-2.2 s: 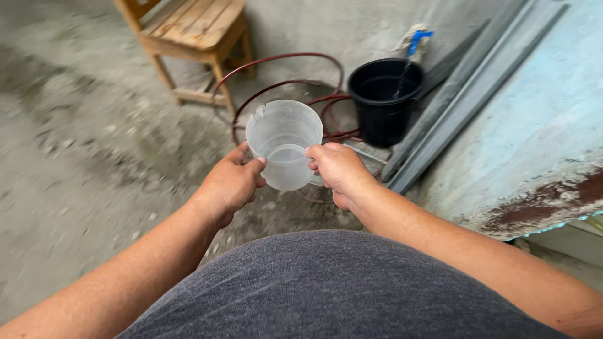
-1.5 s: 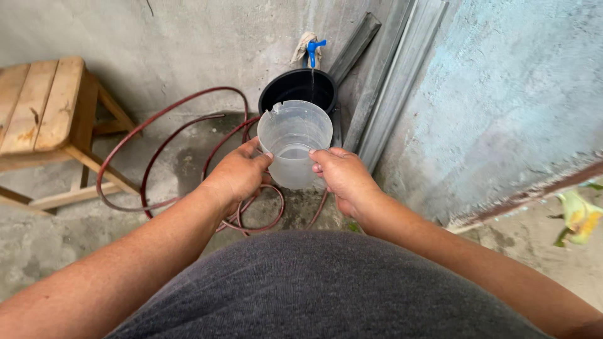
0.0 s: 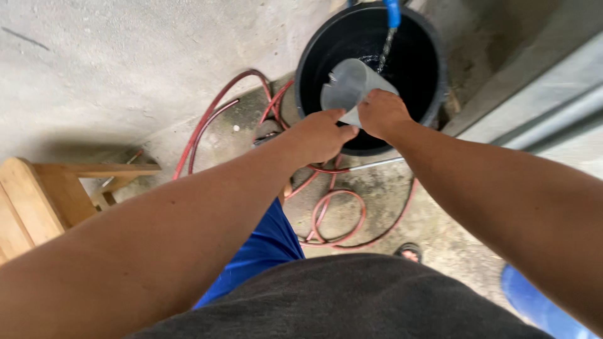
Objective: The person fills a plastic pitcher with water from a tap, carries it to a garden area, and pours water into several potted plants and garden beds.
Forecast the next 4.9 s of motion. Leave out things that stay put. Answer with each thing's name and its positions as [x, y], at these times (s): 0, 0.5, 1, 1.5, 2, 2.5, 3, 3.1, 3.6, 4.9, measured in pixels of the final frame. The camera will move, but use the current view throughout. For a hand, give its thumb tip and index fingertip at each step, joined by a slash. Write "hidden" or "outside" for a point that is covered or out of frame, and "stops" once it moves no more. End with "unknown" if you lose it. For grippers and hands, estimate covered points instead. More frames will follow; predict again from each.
translucent plastic pitcher: [356, 90] [385, 96] [359, 105] [427, 163] outside outside outside outside outside outside
left hand: [352, 131]/[340, 115] [318, 114]/[314, 105] [312, 116]/[308, 110] [452, 162]/[436, 139] outside outside outside outside outside outside
right hand: [362, 103]/[373, 99] [358, 122]/[367, 109] [374, 101]/[373, 105] [460, 154]/[461, 155] outside outside outside outside outside outside

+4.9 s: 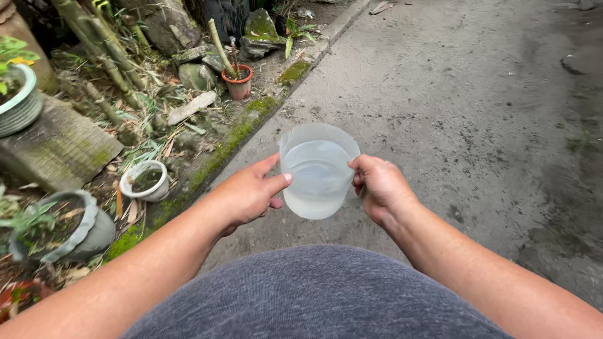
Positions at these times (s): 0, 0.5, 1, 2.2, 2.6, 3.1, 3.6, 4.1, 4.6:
translucent plastic pitcher: [318, 170] [336, 53] outside outside outside outside outside outside outside
left hand: [290, 178]/[280, 155] [314, 43]/[311, 40] outside outside outside outside outside outside outside
right hand: [351, 162]/[356, 165] [365, 48]/[368, 50] outside outside outside outside outside outside outside

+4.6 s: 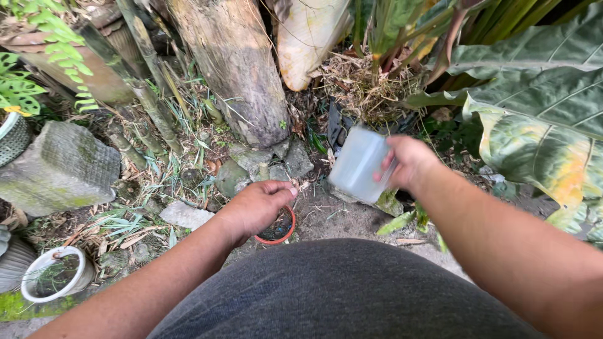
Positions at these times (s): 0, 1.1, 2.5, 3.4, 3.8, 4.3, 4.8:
translucent plastic pitcher: [362, 165] [401, 209] [256, 234] [292, 198] [281, 232] outside outside
left hand: [296, 194]/[296, 192] [321, 217]/[317, 214] [231, 215]/[225, 209] [246, 219]/[239, 217] [260, 245]/[240, 235] outside outside
right hand: [386, 141]/[382, 145] [439, 192]/[433, 196] [289, 215]/[300, 226] [310, 169]/[307, 177] [296, 220]/[294, 220] outside outside

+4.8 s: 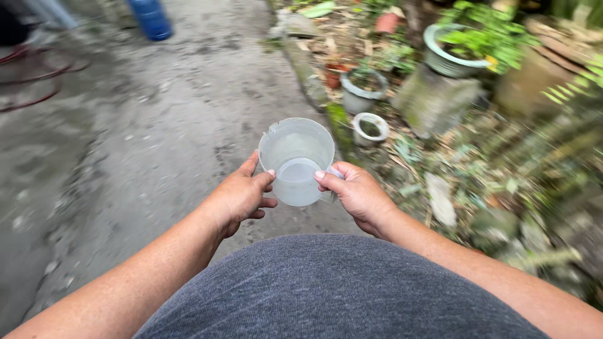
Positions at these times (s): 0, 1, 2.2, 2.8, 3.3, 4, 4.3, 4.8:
translucent plastic pitcher: [297, 162] [156, 36] outside outside outside outside outside outside
left hand: [273, 174]/[257, 152] [146, 50]/[127, 47] outside outside outside outside outside outside
right hand: [317, 175]/[319, 184] [173, 42]/[177, 50] outside outside outside outside outside outside

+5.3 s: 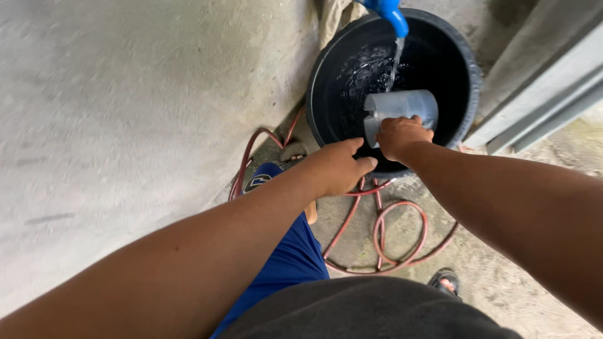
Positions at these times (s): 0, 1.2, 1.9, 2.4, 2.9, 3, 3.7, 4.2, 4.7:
translucent plastic pitcher: [401, 114] [435, 143] outside outside outside outside hidden hidden hidden
left hand: [374, 163]/[357, 141] [425, 141]/[390, 121] outside outside outside outside unknown
right hand: [377, 138]/[386, 130] [468, 164]/[476, 167] outside outside outside outside unknown

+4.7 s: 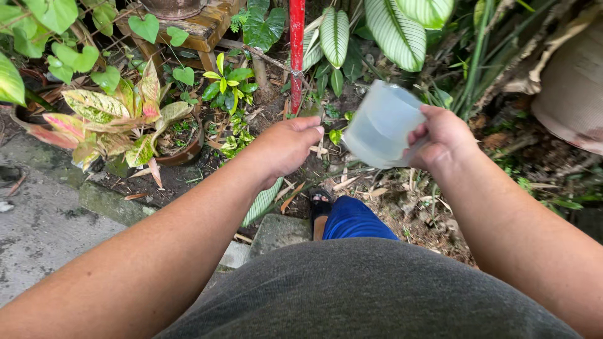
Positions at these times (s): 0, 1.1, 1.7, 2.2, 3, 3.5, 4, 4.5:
translucent plastic pitcher: [384, 125] [266, 41] [161, 8] [218, 41] outside outside outside outside
left hand: [319, 132]/[319, 123] [198, 41]/[203, 59] [115, 28]/[124, 48] [179, 23]/[183, 43] outside outside outside outside
right hand: [422, 108]/[425, 120] [281, 24]/[292, 26] outside [248, 29]/[263, 33] outside outside outside outside

